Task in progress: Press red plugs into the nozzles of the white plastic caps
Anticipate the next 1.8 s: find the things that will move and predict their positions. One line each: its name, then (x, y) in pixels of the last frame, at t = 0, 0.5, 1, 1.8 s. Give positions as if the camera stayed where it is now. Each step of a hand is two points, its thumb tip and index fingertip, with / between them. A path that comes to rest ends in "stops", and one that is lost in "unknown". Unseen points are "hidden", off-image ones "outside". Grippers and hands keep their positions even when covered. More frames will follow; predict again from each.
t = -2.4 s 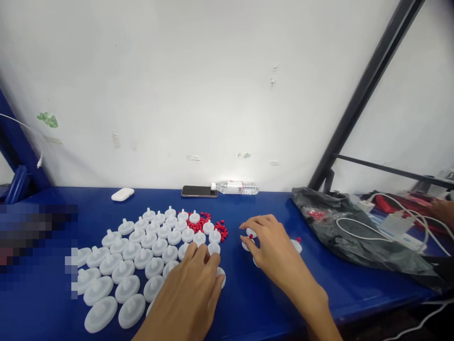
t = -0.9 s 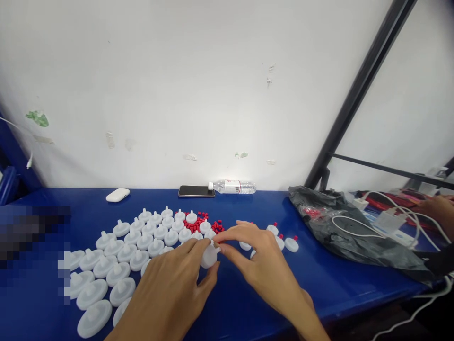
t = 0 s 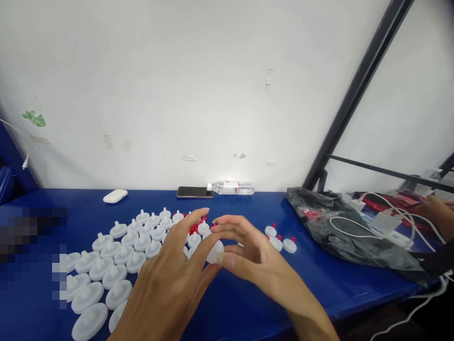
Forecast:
white plastic cap: (215, 252) (220, 253) (235, 244) hidden
left hand: (208, 254)/(218, 236) (212, 257)/(222, 239) (193, 243)/(203, 247) (207, 264)/(217, 267)
right hand: (218, 258)/(213, 228) (213, 268)/(205, 238) (229, 230)/(226, 234) (228, 242)/(220, 243)

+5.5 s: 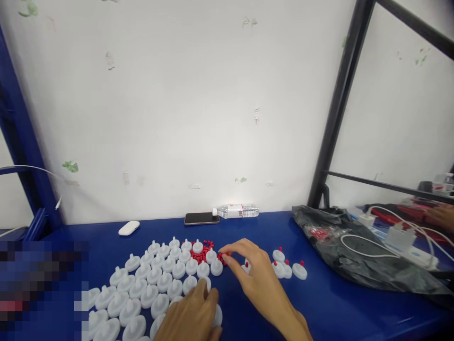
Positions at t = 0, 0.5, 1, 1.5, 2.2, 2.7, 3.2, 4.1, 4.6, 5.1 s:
white plastic cap: hidden (215, 282) (218, 276) (225, 281) (236, 289) (243, 283) hidden hidden hidden hidden
white plastic cap: hidden hidden hidden hidden (185, 333) (195, 330) (213, 334) (213, 289) (226, 292) (216, 297)
small red plug: (222, 255) (222, 271) (221, 263) hidden hidden (245, 274) hidden hidden hidden hidden
right hand: (226, 258)/(219, 256) (218, 276)/(217, 276) (226, 269)/(226, 266) (227, 278)/(214, 256) (223, 270)/(225, 281) (243, 273)/(233, 270) (233, 271)/(228, 278) (222, 283)/(220, 268) (227, 313)/(210, 295) (222, 286)/(216, 293)

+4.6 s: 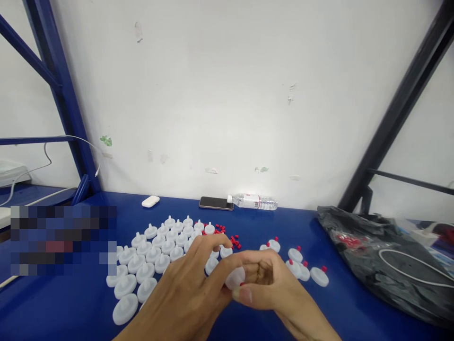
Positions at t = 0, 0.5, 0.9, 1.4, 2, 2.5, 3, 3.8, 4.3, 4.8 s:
white plastic cap: (235, 278) (223, 279) (226, 294) (267, 264) hidden hidden hidden hidden hidden hidden
white plastic cap: hidden hidden (171, 318) (208, 318) (220, 303) (219, 298) (216, 276) (222, 271) (231, 267) (239, 264)
small red plug: hidden (227, 280) (229, 285) (270, 258) hidden hidden hidden hidden hidden hidden
small red plug: hidden hidden hidden hidden hidden (247, 256) (227, 271) (233, 263) (238, 259) hidden
left hand: (219, 275)/(238, 262) (208, 291)/(224, 268) (156, 310)/(172, 294) (182, 312)/(201, 317) (208, 306)/(220, 300) (204, 301)/(219, 297) (206, 280)/(214, 278) (216, 278)/(222, 270) (227, 276)/(236, 262) (251, 267)/(248, 255)
right hand: (234, 299)/(217, 276) (229, 270)/(223, 275) (222, 294)/(215, 294) (265, 262)/(254, 257) (246, 260)/(238, 260) (254, 254)/(246, 260) (229, 275)/(225, 273) (234, 262)/(234, 266) (239, 254)/(235, 247) (243, 265)/(232, 249)

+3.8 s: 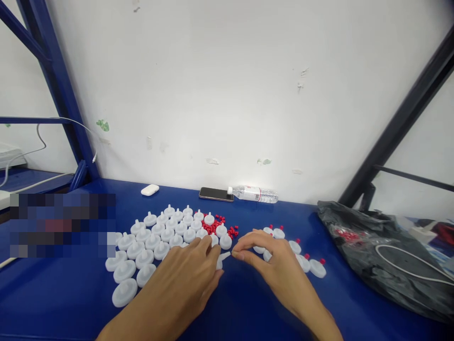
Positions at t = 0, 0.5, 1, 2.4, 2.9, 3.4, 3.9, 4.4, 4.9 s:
white plastic cap: (221, 260) (230, 257) (239, 255) (243, 262) (265, 246) hidden hidden hidden hidden
white plastic cap: hidden hidden hidden hidden (211, 254) (225, 256) (225, 262) (219, 272) (214, 270)
small red plug: (233, 253) (238, 249) hidden hidden (265, 246) hidden hidden hidden hidden
small red plug: hidden hidden hidden hidden hidden hidden hidden (234, 236) (231, 262)
left hand: (215, 266)/(221, 259) (227, 265)/(235, 252) (253, 258)/(249, 246) (217, 244)/(221, 238) (195, 242)/(203, 209) (221, 261)/(225, 246) (217, 269)/(229, 253) (221, 275)/(227, 256) (219, 275)/(221, 259)
right hand: (234, 252)/(234, 256) (240, 245)/(236, 237) (243, 256)/(233, 240) (243, 264)/(238, 267) (255, 241)/(249, 237) (229, 250)/(227, 253) (236, 235)/(234, 233) (238, 238)/(232, 242) (232, 258)/(218, 264)

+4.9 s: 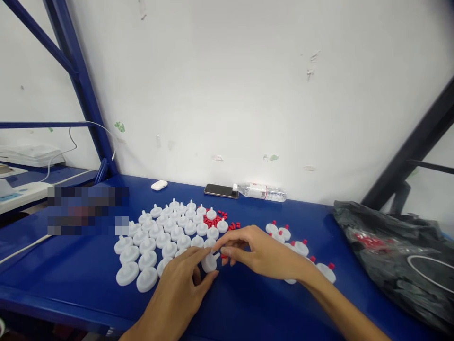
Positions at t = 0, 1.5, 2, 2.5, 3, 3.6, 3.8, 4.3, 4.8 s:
white plastic cap: (209, 262) (212, 261) (213, 263) (226, 249) (255, 221) hidden hidden hidden hidden
white plastic cap: hidden hidden hidden hidden (209, 246) (209, 246) (209, 246) (213, 259) (214, 260)
left hand: (214, 268)/(218, 252) (211, 269)/(222, 250) (218, 269)/(215, 240) (211, 265)/(214, 240) (209, 261)/(217, 253) (210, 262)/(220, 260) (213, 260)/(217, 242) (219, 262)/(222, 256) (219, 264)/(222, 255)
right hand: (224, 251)/(211, 256) (219, 263)/(221, 254) (216, 256)/(214, 229) (215, 248)/(204, 242) (244, 212)/(248, 220) (232, 230)/(219, 227) (227, 231)/(221, 232) (246, 255)/(247, 250) (260, 237)/(251, 236)

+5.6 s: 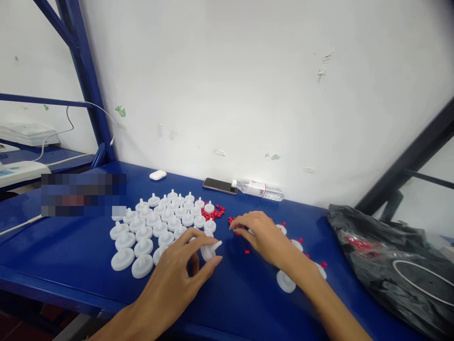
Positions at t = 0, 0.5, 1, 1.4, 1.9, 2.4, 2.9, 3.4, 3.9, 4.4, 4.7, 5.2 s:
white plastic cap: (209, 250) (208, 251) (206, 248) (206, 251) (209, 256) (235, 220) (238, 218) (245, 210) (234, 233) (222, 260) (224, 246) (235, 231)
small red plug: hidden hidden (222, 245) (221, 248) hidden hidden hidden hidden hidden hidden hidden (231, 221)
left hand: (217, 255)/(219, 245) (216, 254)/(219, 246) (212, 254)/(215, 233) (211, 256)/(219, 237) (217, 262)/(222, 238) (207, 254)/(218, 231) (209, 257)/(218, 228) (209, 256)/(218, 231) (218, 251)/(216, 224) (222, 257)/(231, 244) (212, 244)/(221, 230) (206, 253)/(213, 235)
right hand: (237, 229)/(232, 232) (240, 229)/(239, 237) (223, 241)/(220, 246) (220, 247)/(219, 245) (218, 259)/(210, 236) (234, 216)/(234, 212) (234, 215)/(240, 217) (249, 199)/(235, 202) (231, 221)/(232, 235) (204, 263)/(215, 278) (211, 247)/(212, 259) (236, 219)/(231, 226)

